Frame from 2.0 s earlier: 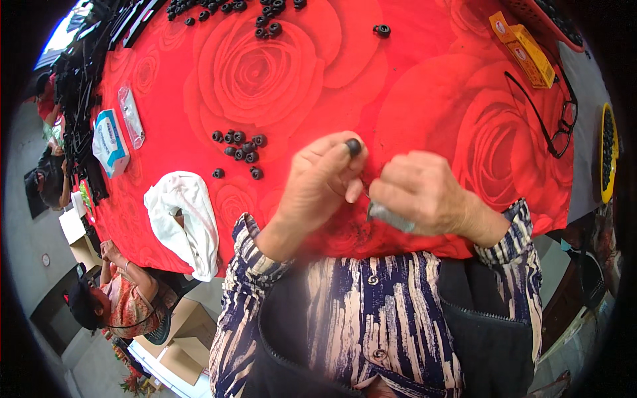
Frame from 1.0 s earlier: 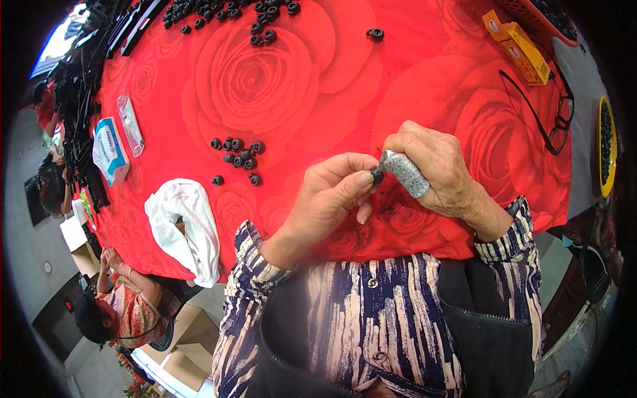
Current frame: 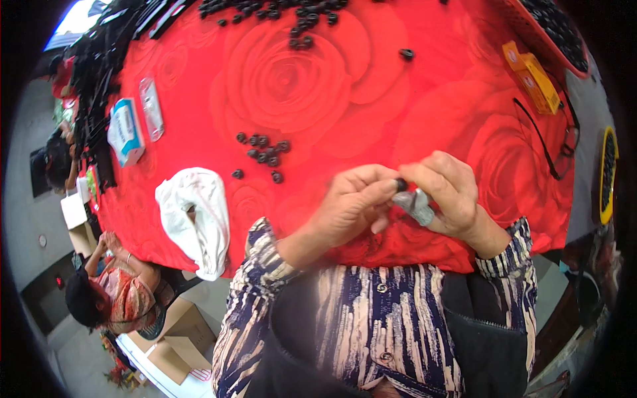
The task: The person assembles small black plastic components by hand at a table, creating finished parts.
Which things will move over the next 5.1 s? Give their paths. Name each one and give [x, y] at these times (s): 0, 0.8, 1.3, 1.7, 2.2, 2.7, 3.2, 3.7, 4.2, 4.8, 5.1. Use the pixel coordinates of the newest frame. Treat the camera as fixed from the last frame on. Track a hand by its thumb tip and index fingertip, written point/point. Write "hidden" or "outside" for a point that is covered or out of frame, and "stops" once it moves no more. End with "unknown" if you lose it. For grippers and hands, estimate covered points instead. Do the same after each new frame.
small blade tool with silver-wrapped handle: [414, 205] [409, 186] [400, 183] [402, 183] [408, 156] [429, 125] [431, 124] [408, 148] [417, 143] [423, 140] [424, 138]
small round black plastic part: [400, 185] [252, 146] hidden hidden hidden hidden hidden hidden hidden hidden hidden
small bunch of round black plastic parts: [262, 152] [262, 152] [263, 153] [272, 154] [249, 234] [245, 251] hidden hidden hidden hidden hidden
large handful of round black plastic parts: [303, 30] [303, 30] [303, 30] [303, 30] [303, 30] [303, 30] [303, 30] [303, 30] [303, 30] [292, 3] [310, 43]
left hand: [386, 180]/[398, 183] [256, 149]/[252, 145] [303, 157]/[259, 119] [292, 144]/[283, 131] [266, 216]/[257, 213] [258, 232]/[248, 233] [260, 237]/[248, 236] [272, 228]/[245, 215] [249, 34]/[215, 38] [340, 12]/outside [352, 39]/[338, 28]
right hand: [401, 199]/[407, 168] [402, 179]/[404, 165] [394, 176]/[395, 165] [390, 177]/[395, 170] [396, 146]/[396, 140] [418, 119]/[417, 110] [421, 119]/[421, 110] [397, 141]/[403, 136] [406, 134]/[412, 129] [410, 131]/[416, 127] [413, 129]/[417, 125]

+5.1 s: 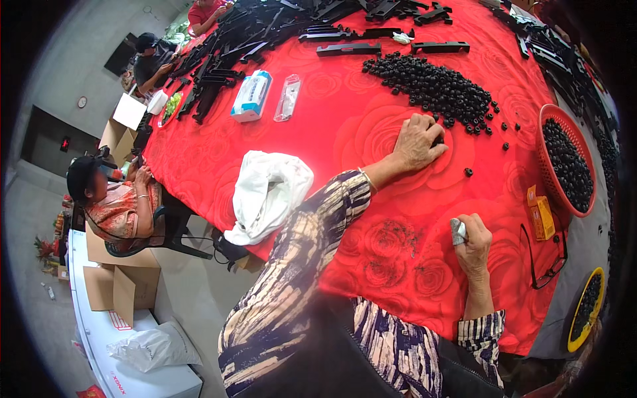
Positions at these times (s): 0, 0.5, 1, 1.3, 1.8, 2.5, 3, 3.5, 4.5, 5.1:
small blade tool with silver-wrapped handle: [459, 232] [454, 224] [462, 227] [464, 225] [465, 221] [457, 228] [464, 231] [434, 271] [430, 283] [432, 285]
large handful of round black plastic parts: [430, 137] [430, 210] [416, 204] [421, 216] [439, 214] stops
small round black plastic part: hidden hidden hidden hidden hidden [391, 198] [407, 194] [422, 253] [424, 262] [424, 264]
left hand: [443, 150]/[439, 138] [425, 224]/[435, 197] [444, 240]/[453, 200] [425, 228]/[429, 185] [407, 198]/[410, 168] [390, 201]/[391, 190] [407, 200]/[410, 193] [419, 255]/[427, 241] [420, 260]/[426, 264] [421, 265]/[428, 263]
right hand: [455, 223]/[459, 221] [450, 216]/[454, 214] [459, 221]/[461, 215] [461, 219]/[463, 212] [459, 212]/[464, 210] [455, 223]/[461, 218] [458, 224]/[464, 222] [423, 261]/[433, 242] [425, 275]/[433, 254] [425, 279]/[436, 254]

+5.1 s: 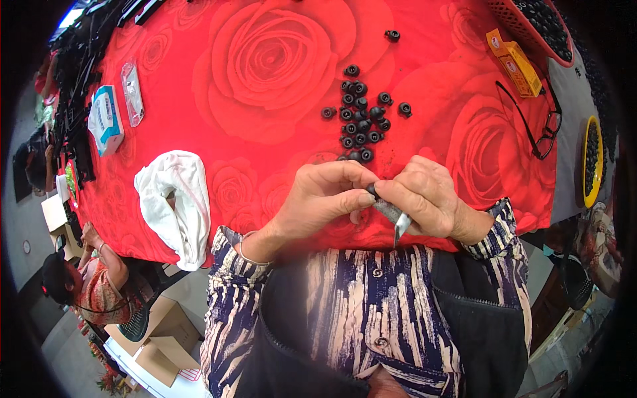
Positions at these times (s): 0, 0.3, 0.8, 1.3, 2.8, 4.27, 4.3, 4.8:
small blade tool with silver-wrapped handle: [393, 216] [396, 217] [398, 217] [407, 217] [397, 210] [400, 179] [399, 179] [382, 217]
small round black plastic part: [372, 190] [375, 193] [376, 193] [375, 185] [373, 178] [370, 171] [370, 171] [353, 153]
left hand: [367, 196]/[377, 184] [369, 197]/[378, 187] [371, 199]/[379, 188] [370, 191]/[379, 182] [366, 184]/[372, 170] [361, 174]/[371, 165] [361, 173]/[371, 165] [347, 161]/[362, 155]
right hand: [383, 203]/[380, 179] [383, 206]/[380, 183] [382, 207]/[384, 186] [386, 207]/[397, 178] [384, 202]/[378, 168] [386, 174]/[384, 146] [386, 174]/[384, 147] [378, 203]/[372, 183]

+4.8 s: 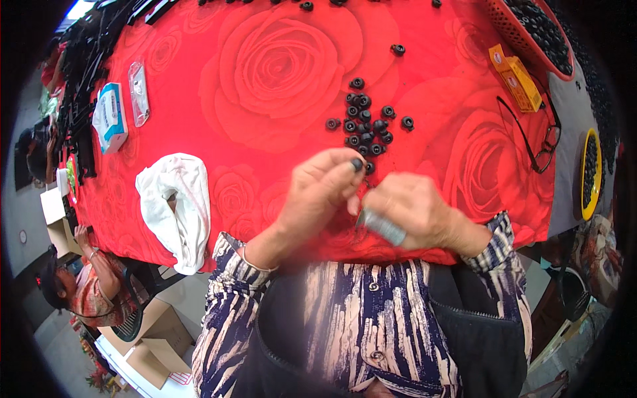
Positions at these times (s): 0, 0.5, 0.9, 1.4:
small blade tool with silver-wrapped handle: [382, 227] [393, 213] [396, 217] [401, 192]
small round black plastic part: [356, 164] [379, 193] [378, 197] [374, 190]
left hand: [350, 171]/[364, 166] [366, 189]/[382, 188] [367, 193]/[382, 192] [365, 190]/[376, 185]
right hand: [379, 213]/[373, 193] [383, 209]/[376, 176] [383, 209]/[384, 185] [387, 190]/[384, 167]

